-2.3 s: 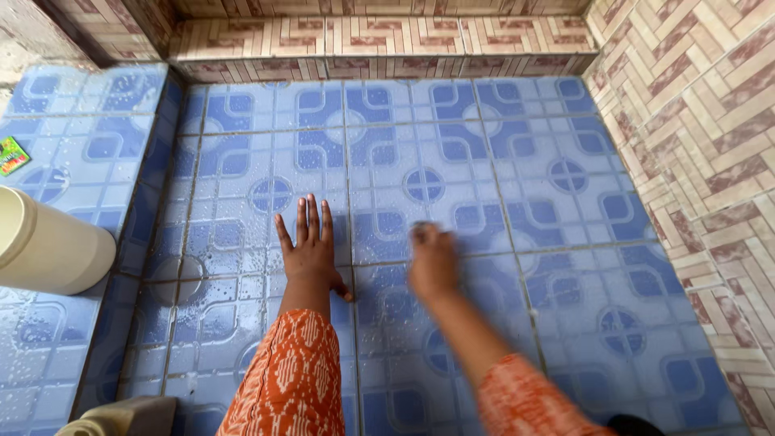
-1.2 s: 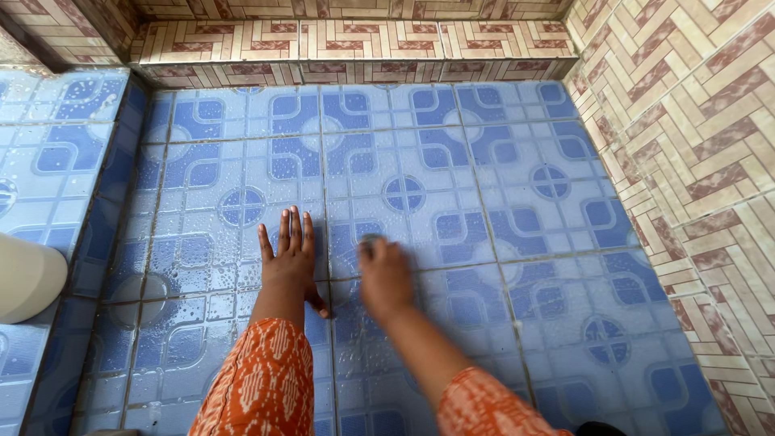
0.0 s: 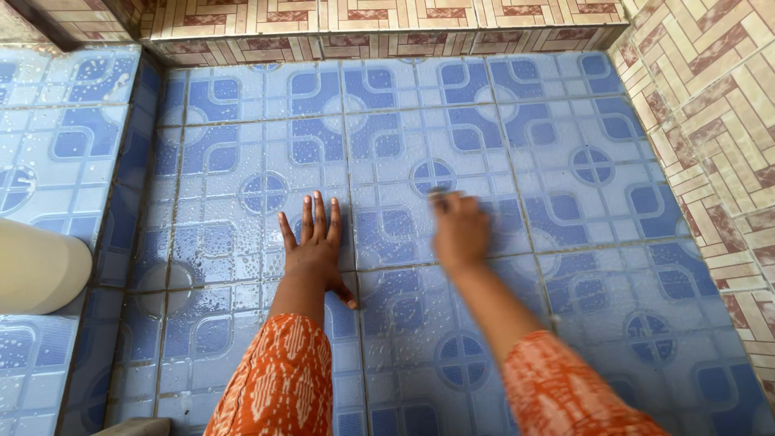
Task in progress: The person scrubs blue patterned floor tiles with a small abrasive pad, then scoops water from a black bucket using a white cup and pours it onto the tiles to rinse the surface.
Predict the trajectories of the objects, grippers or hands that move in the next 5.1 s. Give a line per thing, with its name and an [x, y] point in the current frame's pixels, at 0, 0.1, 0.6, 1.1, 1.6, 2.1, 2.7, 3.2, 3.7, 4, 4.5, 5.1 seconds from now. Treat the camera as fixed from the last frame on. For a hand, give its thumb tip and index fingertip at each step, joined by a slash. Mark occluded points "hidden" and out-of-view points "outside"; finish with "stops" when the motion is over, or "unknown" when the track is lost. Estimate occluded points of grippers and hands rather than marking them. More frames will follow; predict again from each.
small steel wool scrubbing pad: [438, 196] [493, 189] [360, 221] [511, 176] [360, 197] [496, 160] [395, 158] [487, 163] [455, 211] [561, 225] [454, 251] [466, 247]
right hand: [446, 224]/[434, 201] [488, 214]/[482, 192] [361, 233]/[367, 217] [504, 200]/[499, 177] [385, 219]/[361, 199] [491, 182]/[485, 162] [411, 185]/[392, 160] [489, 184]/[482, 162] [462, 233]/[451, 213] [555, 253]/[552, 227] [470, 279]/[452, 254] [476, 271]/[463, 245]

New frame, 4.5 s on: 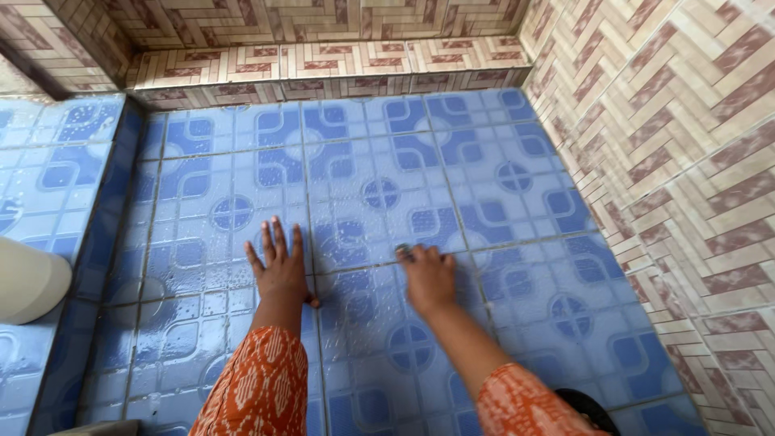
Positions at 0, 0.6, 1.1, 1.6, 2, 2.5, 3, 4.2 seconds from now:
small steel wool scrubbing pad: [404, 252] [414, 247] [328, 243] [328, 170] [394, 121] [462, 175] [442, 234] [318, 211]
left hand: [315, 307]/[293, 223] [306, 319]/[301, 220] [315, 310]/[299, 216] [308, 271]/[307, 184] [316, 259]/[310, 169] [314, 265]/[299, 178] [304, 267]/[267, 217] [294, 222]/[277, 195]
right hand: [419, 275]/[403, 256] [424, 268]/[412, 246] [340, 257]/[319, 244] [337, 183]/[322, 173] [403, 139]/[392, 127] [470, 194]/[458, 182] [448, 262]/[438, 239] [324, 218]/[313, 218]

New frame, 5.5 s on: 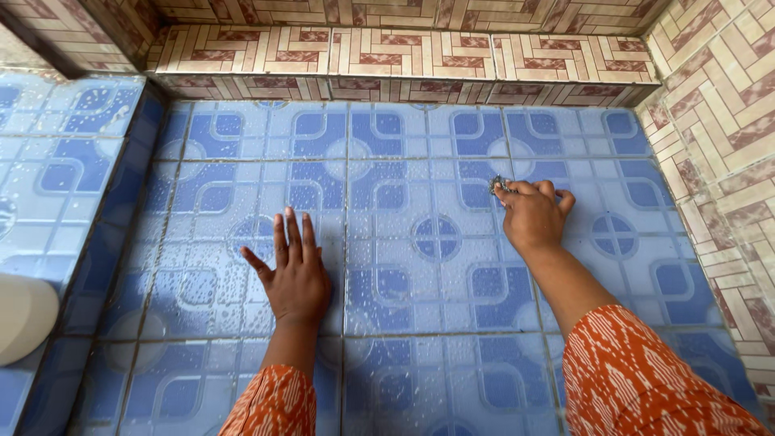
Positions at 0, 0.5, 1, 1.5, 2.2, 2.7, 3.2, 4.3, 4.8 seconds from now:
small steel wool scrubbing pad: [500, 187] [487, 264] [397, 306] [354, 265] [468, 200] [404, 333] [561, 332] [552, 174] [651, 207]
left hand: [315, 250]/[301, 216] [322, 290]/[313, 250] [299, 324]/[294, 279] [313, 301]/[298, 264] [318, 283]/[296, 249] [337, 333]/[309, 300] [404, 337]/[396, 295] [443, 301]/[428, 256] [430, 295]/[417, 254]
right hand: [512, 206]/[497, 195] [502, 287]/[486, 273] [420, 335]/[396, 309] [374, 283]/[351, 268] [479, 227]/[462, 205] [427, 361]/[403, 330] [575, 360]/[558, 334] [551, 184]/[546, 177] [647, 230]/[641, 213]

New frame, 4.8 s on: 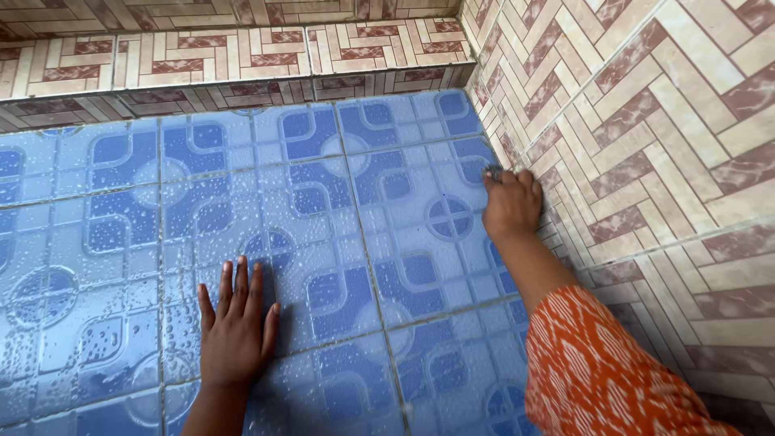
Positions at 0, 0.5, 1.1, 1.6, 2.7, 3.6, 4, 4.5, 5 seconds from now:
small steel wool scrubbing pad: [494, 173] [430, 283] [525, 258] [409, 257] [498, 211] [486, 187] [350, 212] [492, 176] [427, 237]
left hand: [275, 305]/[254, 264] [288, 303]/[262, 264] [275, 305]/[249, 267] [275, 298]/[247, 264] [282, 296]/[251, 260] [287, 295]/[255, 259] [294, 293]/[264, 258] [293, 290]/[263, 256] [257, 315]/[234, 268]
right hand: [494, 196]/[488, 180] [441, 305]/[424, 283] [516, 270]/[515, 251] [429, 281]/[407, 258] [505, 232]/[495, 209] [484, 208]/[474, 188] [367, 232]/[346, 213] [494, 195]/[489, 177] [443, 258]/[427, 239]

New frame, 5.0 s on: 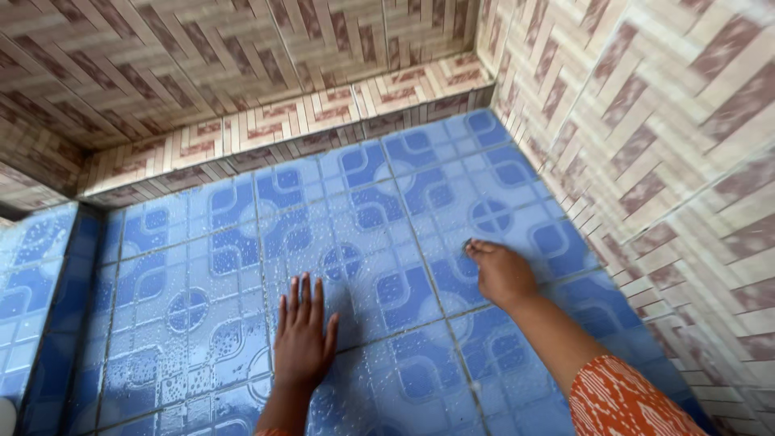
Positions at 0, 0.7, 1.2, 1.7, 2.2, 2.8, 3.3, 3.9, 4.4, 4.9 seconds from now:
small steel wool scrubbing pad: [470, 247] hidden hidden hidden hidden hidden hidden hidden hidden outside
left hand: [335, 314]/[317, 278] outside/[109, 423] outside outside outside outside outside outside outside outside
right hand: [487, 265]/[470, 249] [474, 265]/[474, 264] [306, 408]/[309, 400] outside/[336, 430] outside outside outside outside outside outside

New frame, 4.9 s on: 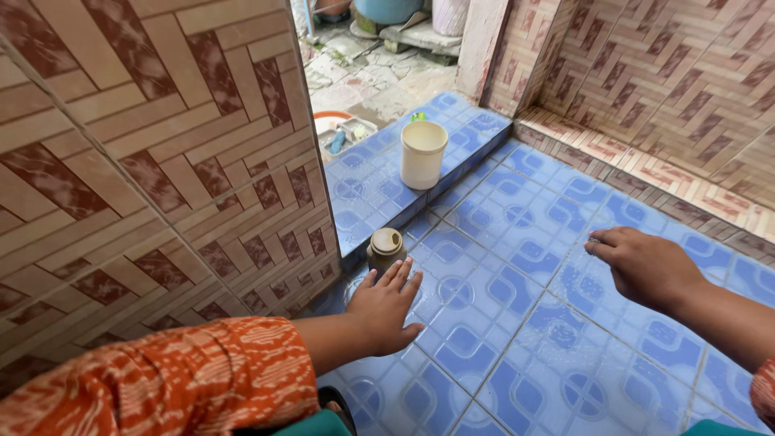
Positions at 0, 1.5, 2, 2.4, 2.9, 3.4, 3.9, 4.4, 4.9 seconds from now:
small steel wool scrubbing pad: [593, 241] hidden hidden hidden hidden hidden [579, 194] [628, 197] [685, 199]
left hand: [419, 325]/[417, 268] [443, 259]/[440, 195] [392, 267]/[393, 211] [359, 269]/[357, 214] [367, 260]/[364, 200] [395, 272]/[385, 213] [413, 276]/[409, 219] [382, 252]/[374, 196] [429, 260]/[431, 196]
right hand: [617, 259]/[586, 248] [480, 198]/[461, 192] [412, 190]/[386, 164] [400, 179]/[376, 164] [432, 184]/[407, 174] [488, 195]/[458, 186] [604, 200]/[574, 190] [634, 197]/[600, 180] [713, 212]/[687, 188]

